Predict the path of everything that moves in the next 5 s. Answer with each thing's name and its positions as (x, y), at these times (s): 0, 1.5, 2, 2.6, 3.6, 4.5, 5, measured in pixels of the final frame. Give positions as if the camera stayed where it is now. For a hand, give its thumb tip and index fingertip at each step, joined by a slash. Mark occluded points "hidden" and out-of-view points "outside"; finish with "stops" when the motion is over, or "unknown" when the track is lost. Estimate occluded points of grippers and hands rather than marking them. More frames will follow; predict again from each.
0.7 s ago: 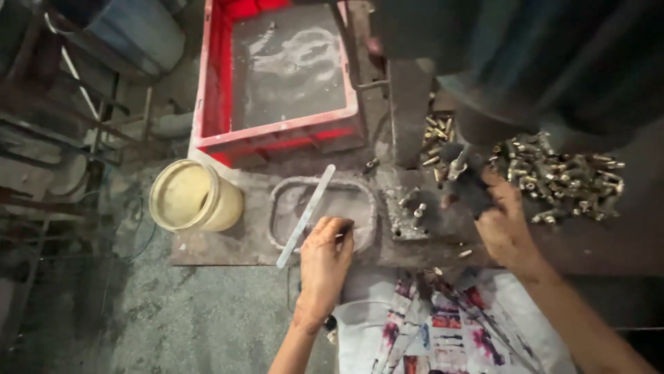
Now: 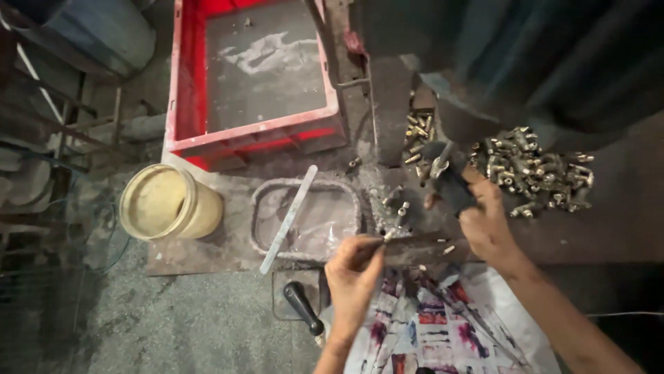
black hand tool with metal valve fitting: (450, 181) (452, 183) (453, 190) (450, 216) (465, 192) (464, 175) (463, 172)
small brass valve pin: (389, 236) hidden (398, 219) (405, 201) (453, 168) (490, 226) (458, 247)
left hand: (383, 249)/(380, 241) (415, 221)/(419, 181) (406, 228)/(394, 203) (403, 218)/(407, 199) (454, 191)/(451, 164) (468, 239)/(473, 217) (433, 225)/(443, 199)
right hand: (460, 209)/(432, 170) (449, 196)/(434, 172) (465, 211)/(466, 184) (460, 230)/(446, 207) (461, 207)/(449, 187) (473, 181)/(456, 157) (474, 179)/(453, 166)

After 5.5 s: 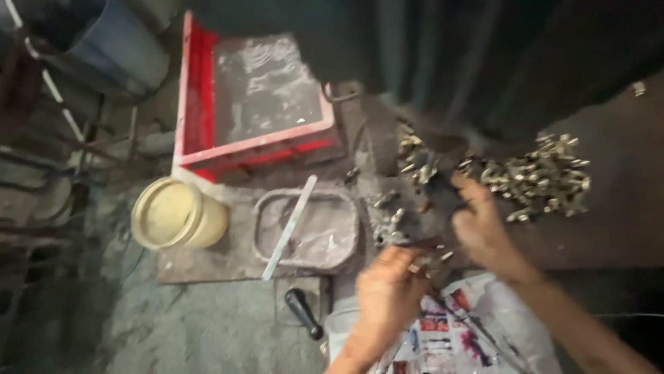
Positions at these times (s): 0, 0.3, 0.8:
small brass valve pin: (418, 266) (385, 253) (336, 233)
left hand: (422, 276)/(425, 253) (329, 243)/(330, 236) (332, 237)/(332, 231)
right hand: (453, 216)/(441, 185) (447, 221)/(423, 180) (434, 201)/(423, 179)

